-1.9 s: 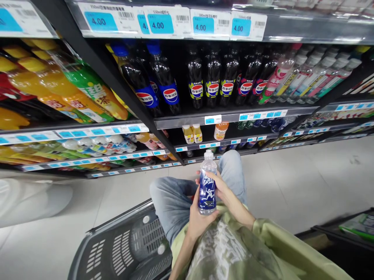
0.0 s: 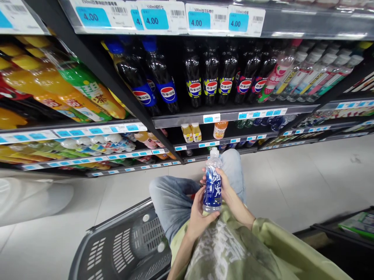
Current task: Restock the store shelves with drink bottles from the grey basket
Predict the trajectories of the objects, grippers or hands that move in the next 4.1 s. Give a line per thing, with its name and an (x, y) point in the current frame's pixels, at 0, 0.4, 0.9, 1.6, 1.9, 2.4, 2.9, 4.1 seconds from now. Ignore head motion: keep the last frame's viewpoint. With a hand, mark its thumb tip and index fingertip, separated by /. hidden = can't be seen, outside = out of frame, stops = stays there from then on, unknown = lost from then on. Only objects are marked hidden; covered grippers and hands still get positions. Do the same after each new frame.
blue-label sports drink bottle: (213, 184) (208, 181) (207, 192) (197, 194) (204, 195) (207, 196) (205, 208) (136, 235)
left hand: (218, 212)/(206, 187) (215, 202)/(201, 185) (202, 217)/(211, 202) (183, 208)/(205, 203) unknown
right hand: (212, 167)/(207, 168) (216, 158)/(204, 165) (212, 161)/(203, 164) (207, 167)/(199, 165) (208, 164)/(202, 165) (203, 179)/(203, 171) (196, 202)/(189, 182) (231, 170)/(234, 168)

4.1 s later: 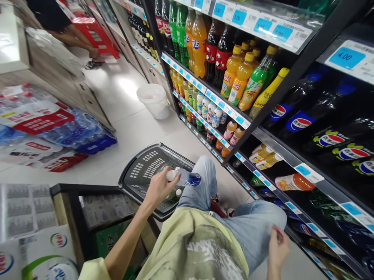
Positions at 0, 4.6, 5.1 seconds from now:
blue-label sports drink bottle: hidden outside (359, 249)
right hand: (272, 226)/(275, 227) outside (369, 249)/(367, 254)

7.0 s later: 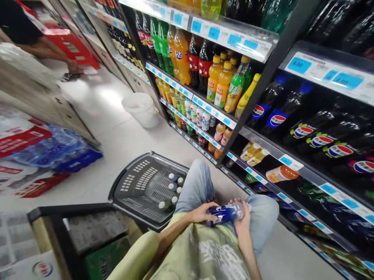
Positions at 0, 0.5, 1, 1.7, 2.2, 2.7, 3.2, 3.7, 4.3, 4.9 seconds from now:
blue-label sports drink bottle: (225, 213) (227, 213) (225, 208) (224, 207) (223, 205) (225, 209) (198, 210) (194, 207) (157, 187) (162, 196)
left hand: (216, 221)/(219, 211) (215, 234)/(220, 206) (215, 219)/(215, 205) (217, 215)/(215, 199) (214, 214)/(216, 198) (214, 199)/(217, 201) (204, 190)/(203, 190) (186, 195)/(183, 195) (160, 182)/(158, 181) (160, 192)/(158, 194)
right hand: (242, 201)/(239, 201) (243, 201)/(240, 202) (244, 199)/(241, 200) (242, 200)/(241, 201) (242, 198)/(241, 198) (242, 198)/(242, 199) (190, 200)/(196, 187) (196, 218)/(200, 201) (232, 212)/(233, 206) (249, 221)/(250, 218)

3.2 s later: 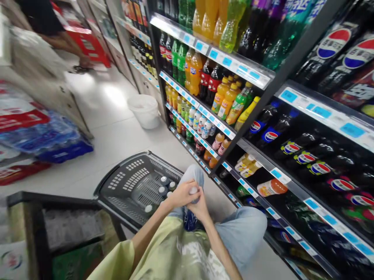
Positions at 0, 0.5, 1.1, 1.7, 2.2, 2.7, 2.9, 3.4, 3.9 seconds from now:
blue-label sports drink bottle: (191, 212) (186, 210) (153, 185) (153, 198) (156, 199) stops
left hand: (200, 193)/(198, 193) (181, 196)/(178, 196) (156, 180)/(154, 180) (151, 193)/(149, 196) (159, 200)/(158, 198) (159, 198)/(160, 196) (156, 199)/(159, 198) (158, 200)/(159, 198) (158, 199)/(157, 194)
right hand: (184, 202)/(191, 190) (186, 224)/(192, 207) (223, 221)/(224, 216) (239, 232)/(239, 230) (237, 232)/(239, 231) (237, 232)/(239, 232) (237, 234)/(239, 234) (235, 232)/(236, 233) (235, 231)/(235, 232)

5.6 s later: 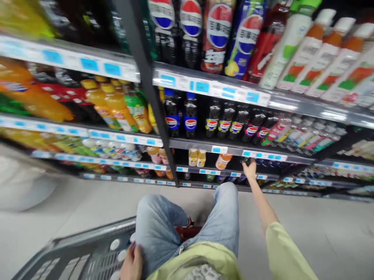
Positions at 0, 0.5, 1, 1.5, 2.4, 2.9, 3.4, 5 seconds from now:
green-label sports drink bottle: hidden hidden hidden (233, 189) (204, 236) (205, 231) (201, 222) (205, 218)
left hand: (139, 244)/(139, 241) (164, 239)/(157, 224) (167, 238)/(162, 221) (171, 243)/(169, 226) (201, 269)/(197, 246) (200, 251)/(197, 234) (201, 239)/(191, 229) (199, 240)/(203, 254)

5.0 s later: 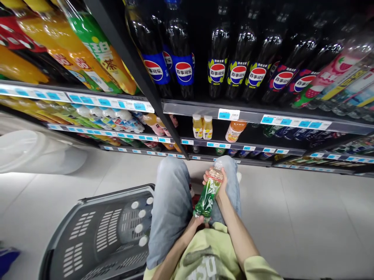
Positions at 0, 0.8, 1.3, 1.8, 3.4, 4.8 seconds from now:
green-label sports drink bottle: (210, 192) (206, 192) (207, 193) (205, 195) (197, 228) (88, 273)
left hand: (202, 214)/(209, 224) (210, 216)/(205, 210) (203, 209)/(206, 215) (209, 213)/(202, 204) (203, 203)/(198, 204) (82, 273)/outside

